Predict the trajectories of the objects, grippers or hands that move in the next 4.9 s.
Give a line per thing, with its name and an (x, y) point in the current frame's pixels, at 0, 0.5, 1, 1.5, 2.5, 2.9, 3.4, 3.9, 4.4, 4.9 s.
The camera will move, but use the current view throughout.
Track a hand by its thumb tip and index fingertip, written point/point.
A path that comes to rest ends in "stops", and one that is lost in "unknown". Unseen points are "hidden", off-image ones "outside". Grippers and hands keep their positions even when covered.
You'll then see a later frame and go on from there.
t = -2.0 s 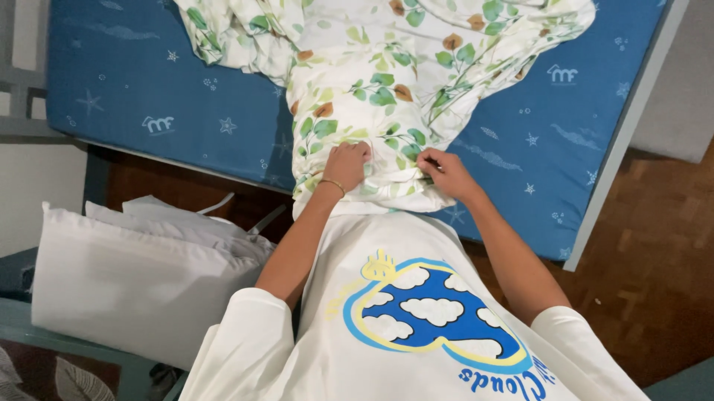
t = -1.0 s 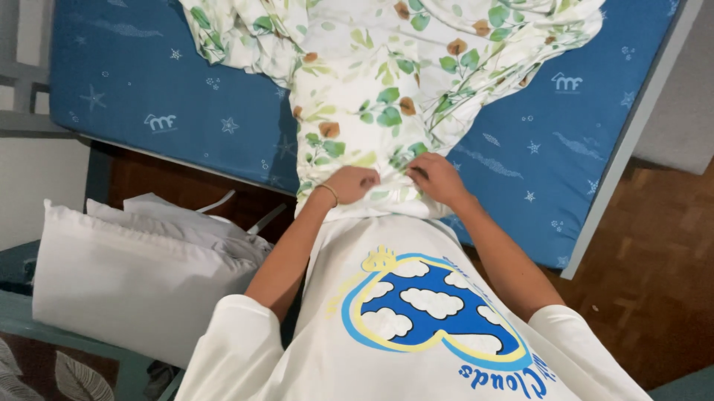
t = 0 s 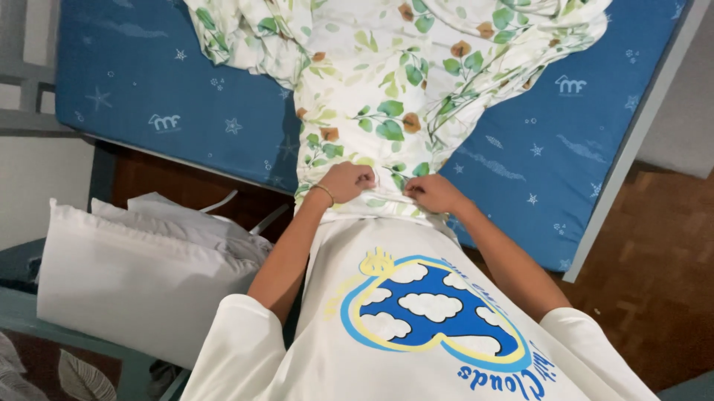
pillow in a leaf-print pillowcase: (364, 129) (367, 129) (367, 124) (379, 114) (364, 124) (370, 123) (368, 125) (373, 113) (330, 100) (349, 96)
left hand: (371, 185)/(370, 185) (326, 163)/(316, 156) (336, 150)/(321, 144) (377, 153)/(366, 136) (349, 177)/(347, 176) (351, 196)/(352, 194) (337, 164)/(324, 176) (360, 157)/(359, 158) (368, 140)/(359, 150) (391, 134)/(389, 137)
right hand: (407, 195)/(406, 191) (408, 186)/(410, 183) (393, 178)/(394, 170) (406, 159)/(408, 154) (388, 195)/(385, 193) (392, 177)/(390, 175) (391, 186)/(392, 184) (390, 172)/(400, 152) (386, 190)/(380, 173) (386, 179)/(386, 157)

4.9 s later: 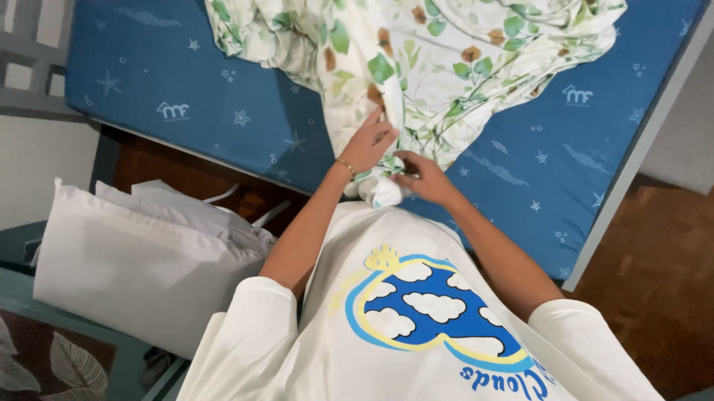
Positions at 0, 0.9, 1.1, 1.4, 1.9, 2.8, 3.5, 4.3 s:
pillow in a leaf-print pillowcase: (359, 95) (372, 98) (374, 99) (374, 100) (369, 102) (376, 106) (375, 107) (394, 97)
left hand: (399, 134)/(397, 137) (382, 148)/(379, 144) (379, 182)/(376, 170) (378, 175)/(376, 173) (373, 166)/(370, 163) (375, 184)/(373, 182) (380, 195)/(378, 193) (372, 154)/(372, 145)
right hand: (392, 179)/(393, 157) (406, 178)/(403, 166) (407, 179)/(402, 169) (402, 182)/(399, 166) (400, 173)/(401, 171) (406, 176)/(407, 175) (407, 192)/(409, 188) (417, 135)/(420, 123)

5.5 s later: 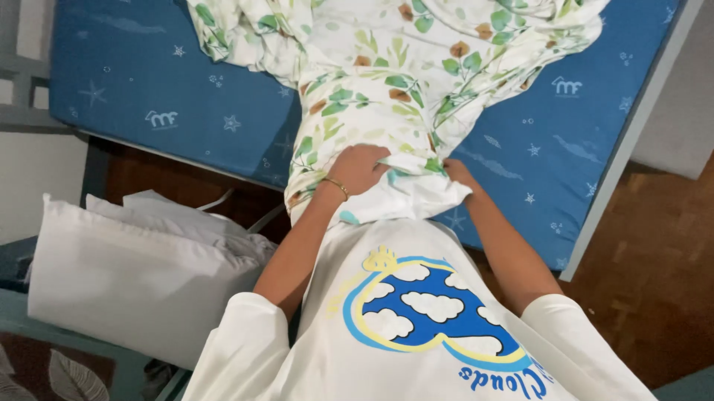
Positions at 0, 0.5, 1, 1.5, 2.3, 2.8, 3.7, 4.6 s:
left hand: (386, 167)/(388, 155) (386, 178)/(387, 163) (390, 185)/(393, 177) (386, 194)/(391, 189) (393, 185)/(391, 179) (347, 195)/(340, 176) (352, 201)/(345, 199) (334, 195)/(334, 189)
right hand: (438, 172)/(437, 170) (422, 165)/(416, 158) (425, 176)/(424, 161) (427, 179)/(422, 175) (411, 185)/(412, 177) (393, 179)/(390, 174) (381, 203)/(382, 189) (377, 188)/(369, 179)

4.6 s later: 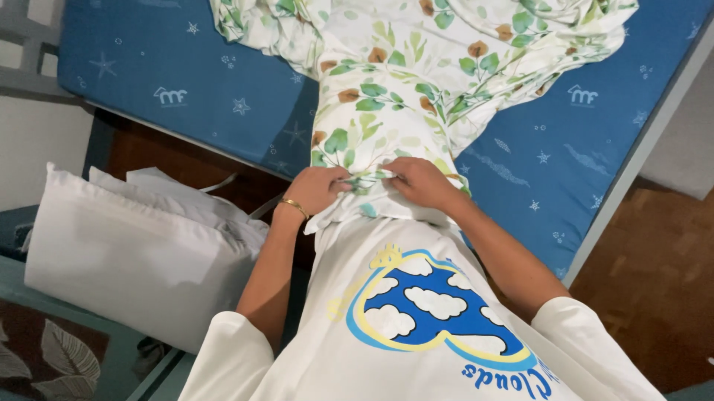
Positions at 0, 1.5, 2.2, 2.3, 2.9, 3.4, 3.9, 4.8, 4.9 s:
pillow in a leaf-print pillowcase: (382, 136) (397, 112) (394, 103) (390, 106) (395, 111) (402, 113) (401, 111) (418, 87) (420, 80)
left hand: (348, 186)/(347, 181) (414, 122)/(411, 113) (389, 172)/(392, 144) (392, 167)/(387, 159) (399, 182)/(398, 179) (411, 212)/(410, 208) (416, 204)/(413, 198) (393, 156)/(389, 138) (391, 152)/(384, 123)
right hand: (391, 183)/(384, 173) (441, 179)/(445, 140) (416, 189)/(419, 161) (416, 181)/(420, 164) (428, 197)/(425, 196) (438, 210)/(436, 209) (430, 154)/(433, 157) (446, 115)/(448, 108) (457, 104)/(457, 98)

